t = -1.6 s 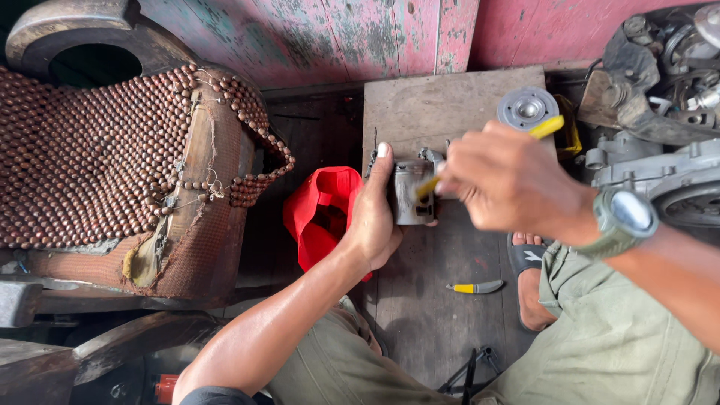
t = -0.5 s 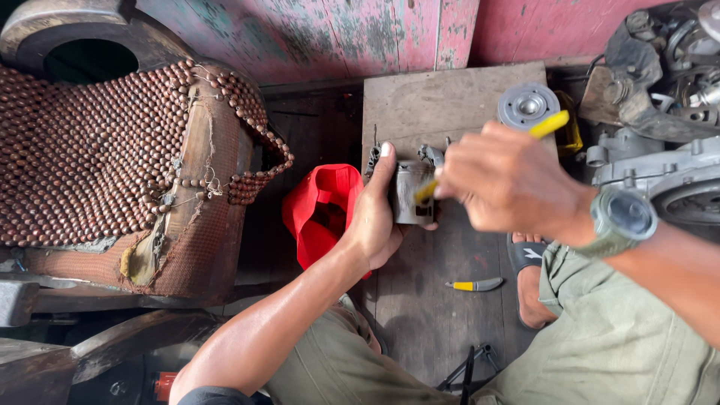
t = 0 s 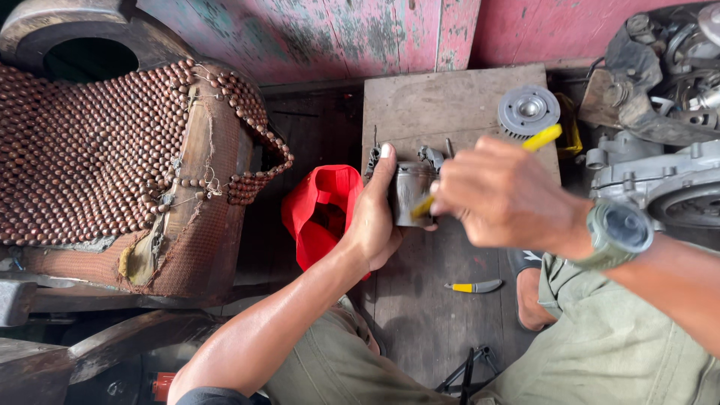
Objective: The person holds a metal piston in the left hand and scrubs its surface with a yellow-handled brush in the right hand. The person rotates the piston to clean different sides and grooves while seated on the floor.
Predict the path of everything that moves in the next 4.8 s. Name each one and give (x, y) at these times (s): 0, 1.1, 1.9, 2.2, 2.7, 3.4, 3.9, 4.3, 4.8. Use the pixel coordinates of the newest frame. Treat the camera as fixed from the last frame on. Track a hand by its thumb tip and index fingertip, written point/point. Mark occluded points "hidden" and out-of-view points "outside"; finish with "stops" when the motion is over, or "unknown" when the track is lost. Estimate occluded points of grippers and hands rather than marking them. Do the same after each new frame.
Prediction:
metal piston: (413, 194) (398, 183) (392, 176) (385, 205) (383, 244) (396, 269) (408, 279) (409, 288) (410, 288)
yellow-handled brush: (539, 139) (542, 160) (500, 139) (476, 162) (458, 178) (477, 229) (468, 245) (481, 249) (479, 254)
left hand: (388, 147)/(434, 169) (358, 140)/(404, 147) (353, 148)/(397, 147) (350, 187)/(386, 179) (351, 230)/(379, 226) (365, 257)/(388, 245) (373, 263)/(402, 256) (372, 273)/(402, 265) (374, 276)/(399, 265)
right hand: (436, 188)/(452, 203) (427, 202)/(460, 198) (416, 193)/(434, 190) (404, 222)/(420, 222) (396, 235)/(415, 230) (415, 261)/(432, 262) (410, 287)/(428, 284) (419, 287)/(438, 287) (413, 297)/(435, 297)

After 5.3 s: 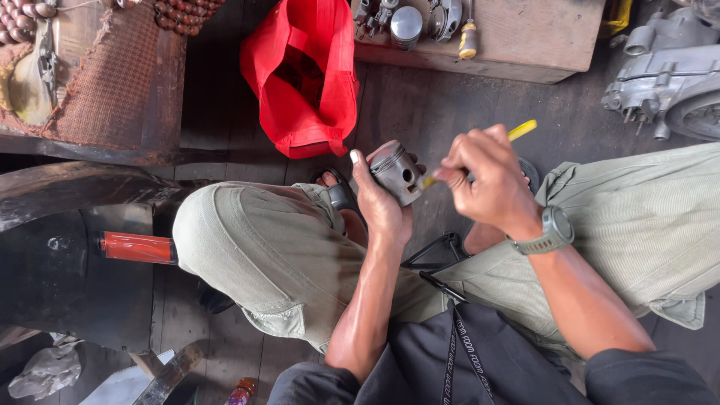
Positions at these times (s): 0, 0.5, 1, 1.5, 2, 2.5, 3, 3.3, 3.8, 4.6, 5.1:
yellow-handled brush: (519, 133) (501, 142) (521, 137) (508, 142) (505, 144) (518, 139) (517, 137) (518, 139) (518, 135) (521, 135) (527, 132)
right hand: (427, 169)/(450, 171) (414, 192)/(437, 192) (427, 176)/(450, 175) (416, 181)/(440, 186) (412, 191)/(438, 188) (423, 174)/(445, 178) stops

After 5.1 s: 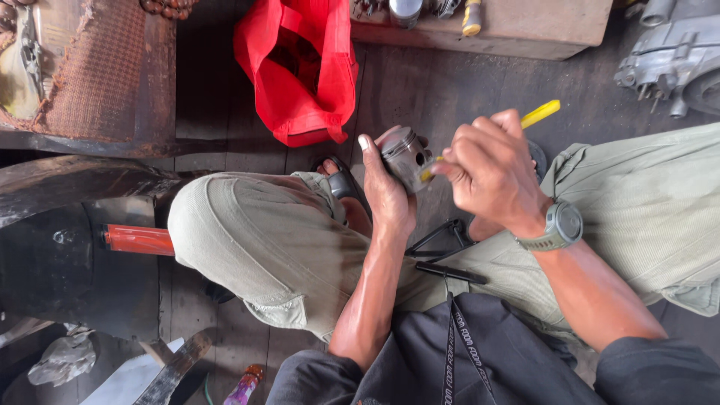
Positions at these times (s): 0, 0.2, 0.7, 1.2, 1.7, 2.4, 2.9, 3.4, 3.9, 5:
yellow-handled brush: (537, 115) (522, 120) (520, 122) (526, 121) (538, 117) (533, 120) (526, 123) (546, 115) (551, 111) (525, 122)
right hand: (425, 167)/(453, 168) (421, 172)/(447, 173) (416, 179)/(442, 179) (421, 173)/(448, 177) (430, 167)/(457, 168) (424, 174)/(453, 172) (422, 180)/(449, 177) (432, 166)/(460, 164) (435, 157)/(463, 157) (421, 179)/(448, 179)

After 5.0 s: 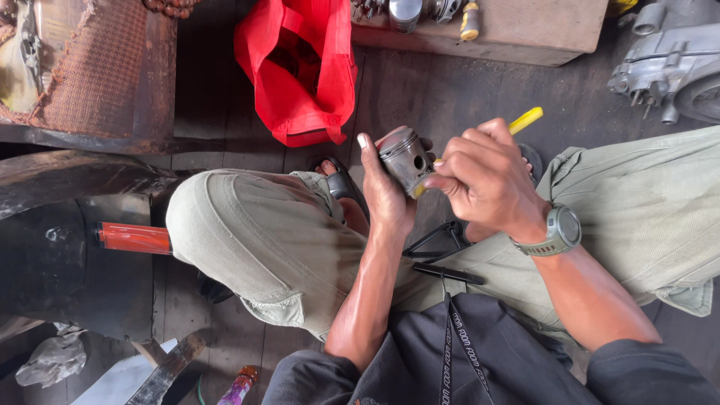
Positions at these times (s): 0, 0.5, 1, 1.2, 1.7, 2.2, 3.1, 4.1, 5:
yellow-handled brush: (522, 121) (559, 114) (523, 118) (528, 121) (555, 115) (518, 122) (534, 120) stops
right hand: (420, 177)/(446, 177) (443, 143)/(467, 156) (423, 158)/(443, 169) (425, 164)/(444, 167) (442, 136)/(461, 153) (416, 175)/(440, 178) (429, 167)/(449, 165) (420, 166)/(447, 167) (423, 165)/(447, 166)

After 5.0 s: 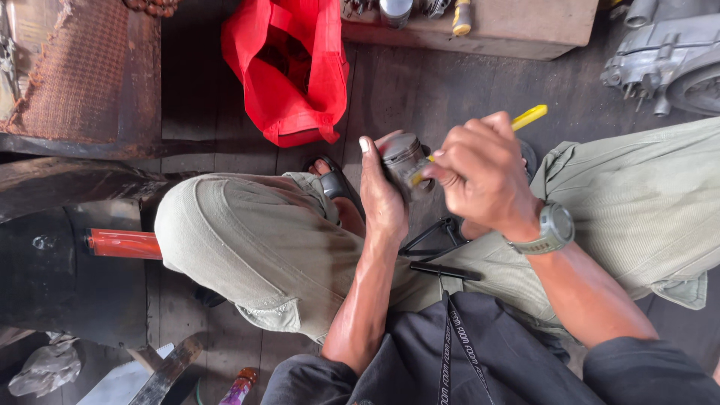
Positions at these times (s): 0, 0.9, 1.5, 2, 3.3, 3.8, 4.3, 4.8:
yellow-handled brush: (526, 118) (561, 106) (555, 106) (524, 120) (536, 113) (524, 117) (545, 108) (520, 118)
right hand: (417, 167)/(442, 167) (444, 145)/(470, 144) (440, 143)/(469, 143) (418, 174)/(442, 172) (426, 159)/(450, 157) (417, 170)/(441, 168) (438, 142)/(463, 143) (417, 165)/(441, 163)

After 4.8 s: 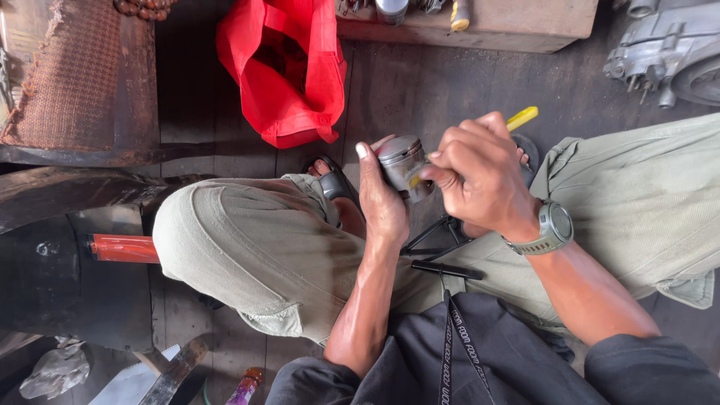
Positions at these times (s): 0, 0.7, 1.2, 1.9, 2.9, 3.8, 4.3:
yellow-handled brush: (519, 119) (532, 113) (514, 120) (516, 120) (540, 113) (524, 113) (542, 108)
right hand: (414, 170)/(439, 167) (424, 156)/(449, 155) (407, 177)/(433, 171) (408, 177)/(435, 173) (424, 155)/(452, 154) (416, 164)/(443, 161) (433, 145)/(459, 147)

